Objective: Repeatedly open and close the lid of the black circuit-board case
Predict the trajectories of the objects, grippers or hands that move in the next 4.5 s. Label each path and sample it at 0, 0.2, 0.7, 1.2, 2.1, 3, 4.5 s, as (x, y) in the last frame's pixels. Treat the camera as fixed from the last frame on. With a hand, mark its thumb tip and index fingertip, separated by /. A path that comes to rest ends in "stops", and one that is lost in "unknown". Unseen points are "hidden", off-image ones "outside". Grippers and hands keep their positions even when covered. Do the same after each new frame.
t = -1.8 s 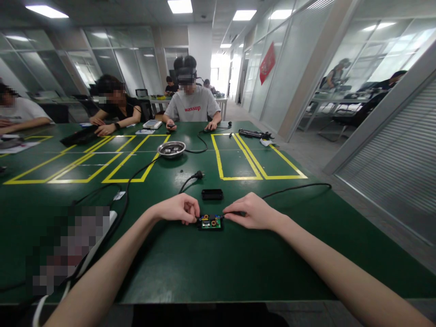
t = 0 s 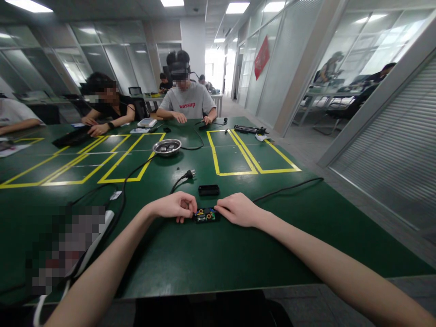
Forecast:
black plastic case lid: (208, 190) (208, 190) (208, 190) (208, 192) (209, 206) stops
black plastic case base: (206, 219) (206, 219) (206, 219) (206, 219) (206, 219) (210, 211) (208, 208)
left hand: (194, 219)/(194, 216) (194, 220)/(196, 216) (195, 214)/(194, 213) (199, 203)/(203, 188) (200, 202)/(200, 200) (213, 213)/(200, 211) (214, 212)/(210, 205)
right hand: (215, 208)/(223, 215) (217, 208)/(225, 215) (218, 202)/(219, 204) (218, 197)/(213, 188) (215, 205)/(214, 203) (213, 219)/(210, 205) (215, 210)/(212, 203)

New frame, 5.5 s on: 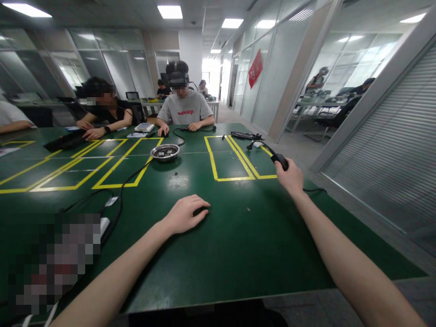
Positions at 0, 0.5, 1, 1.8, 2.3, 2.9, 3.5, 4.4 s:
black plastic case lid: (281, 161) (289, 162) (276, 174) (276, 176) (234, 188) (216, 205) (210, 199) (210, 198)
circuit board with black power cord: hidden hidden (283, 171) (258, 179) (240, 185) (217, 221) (212, 213) (211, 211)
black plastic case base: (281, 164) (289, 166) (286, 169) (259, 180) (240, 189) (220, 223) (214, 226) (214, 226)
left hand: (207, 211)/(211, 209) (206, 212)/(210, 211) (206, 212)/(210, 212) (206, 212)/(210, 214) (207, 214)/(212, 207) (211, 226)/(210, 219) (206, 216)/(204, 213) (201, 212)/(202, 210)
right hand: (276, 162)/(281, 160) (282, 165)/(289, 163) (280, 169)/(285, 171) unknown

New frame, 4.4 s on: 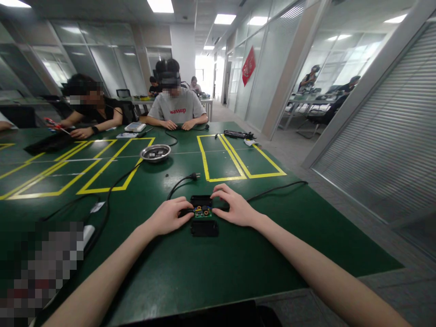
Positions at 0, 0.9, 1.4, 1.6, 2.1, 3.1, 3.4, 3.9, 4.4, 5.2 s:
black plastic case lid: (201, 200) (201, 201) (201, 201) (201, 201) (202, 202) (201, 221) (200, 222) (203, 218) stops
circuit board with black power cord: (203, 213) (205, 230) (203, 224) (203, 225) (203, 225) (205, 228) hidden hidden hidden hidden
black plastic case base: (204, 229) (204, 229) (204, 229) (204, 229) (204, 229) (204, 231) (202, 228) (202, 224) (202, 222) (203, 220)
left hand: (193, 214)/(194, 212) (192, 233)/(192, 227) (198, 234)/(191, 225) (194, 212)/(190, 219) (192, 211)/(189, 217) (202, 237)/(202, 217) (200, 233)/(203, 220) (204, 227)/(205, 215) (206, 221)/(201, 221) (205, 222)/(201, 217)
right hand: (213, 211)/(210, 203) (222, 230)/(224, 229) (216, 219)/(219, 224) (217, 219)/(217, 222) (213, 211)/(211, 206) (216, 226)/(210, 220) (211, 229)/(212, 223) (209, 226)/(204, 216) (211, 223)/(202, 215) (208, 222)/(202, 211)

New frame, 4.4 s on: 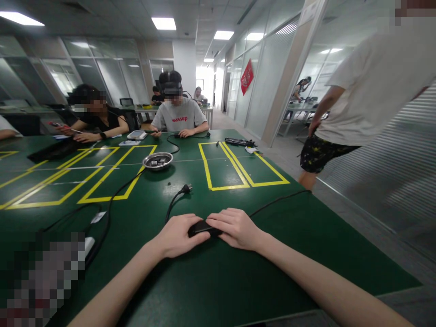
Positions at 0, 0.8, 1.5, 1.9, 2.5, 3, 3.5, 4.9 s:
black plastic case lid: (204, 227) (207, 225) (209, 229) (255, 170) (275, 177) (271, 177) (260, 189) (221, 198)
circuit board with black power cord: hidden hidden hidden hidden hidden hidden (274, 178) (225, 206)
black plastic case base: (206, 233) (207, 231) (210, 235) (255, 174) (274, 181) (273, 180) (278, 176) (226, 210)
left hand: (209, 233)/(204, 232) (209, 233)/(204, 228) (209, 228)/(202, 231) (203, 224)/(208, 206) (206, 234)/(213, 219) (207, 234)/(214, 220) (207, 234)/(214, 222) (204, 224)/(209, 214)
right hand: (215, 234)/(205, 225) (212, 233)/(205, 221) (211, 242)/(200, 221) (252, 178)/(253, 166) (269, 181)/(276, 179) (265, 181)/(271, 181) (278, 177)/(275, 177) (222, 210)/(219, 203)

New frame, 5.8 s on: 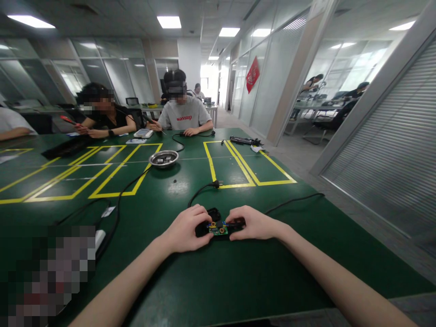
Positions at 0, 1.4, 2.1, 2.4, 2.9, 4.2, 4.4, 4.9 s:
black plastic case lid: (213, 214) (213, 214) (213, 214) (213, 214) (213, 214) (213, 214) (213, 214) (201, 208)
circuit board with black power cord: (218, 229) (200, 218) (198, 219) (197, 217) (202, 230) stops
black plastic case base: (219, 234) (201, 234) stops
left hand: (210, 235)/(211, 228) (192, 222)/(195, 218) (194, 223)/(192, 218) (187, 219)/(187, 215) (187, 235)/(190, 229) (194, 229)/(190, 221) (194, 229)/(191, 219) (196, 215)/(194, 207)
right hand: (228, 242)/(226, 230) (214, 230)/(206, 217) (210, 229)/(204, 216) (215, 216)/(213, 217) (220, 225)/(216, 228) (214, 222)/(216, 230) (213, 221)/(217, 229) (213, 221)/(207, 201)

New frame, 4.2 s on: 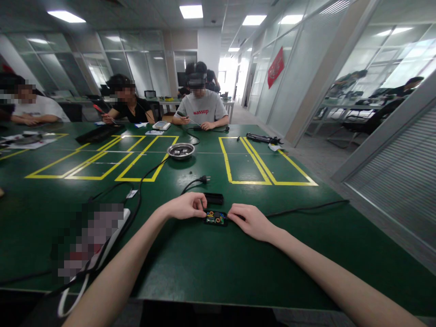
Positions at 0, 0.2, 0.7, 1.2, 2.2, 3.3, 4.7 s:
black plastic case lid: (213, 198) (213, 198) (214, 200) (215, 215) (222, 216) (223, 213) (310, 173)
black plastic case base: (216, 223) (216, 223) (216, 223) (216, 223) (222, 223) (224, 218) (310, 177)
left hand: (208, 218)/(204, 210) (207, 218)/(204, 208) (209, 206)/(208, 198) (204, 223)/(209, 211) (226, 230)/(211, 220) (228, 220)/(211, 214) (225, 221)/(228, 217)
right hand: (227, 214)/(228, 222) (226, 213)/(229, 221) (225, 213)/(221, 194) (225, 219)/(220, 213) (224, 227)/(217, 213) (223, 221)/(225, 215) (300, 177)/(311, 169)

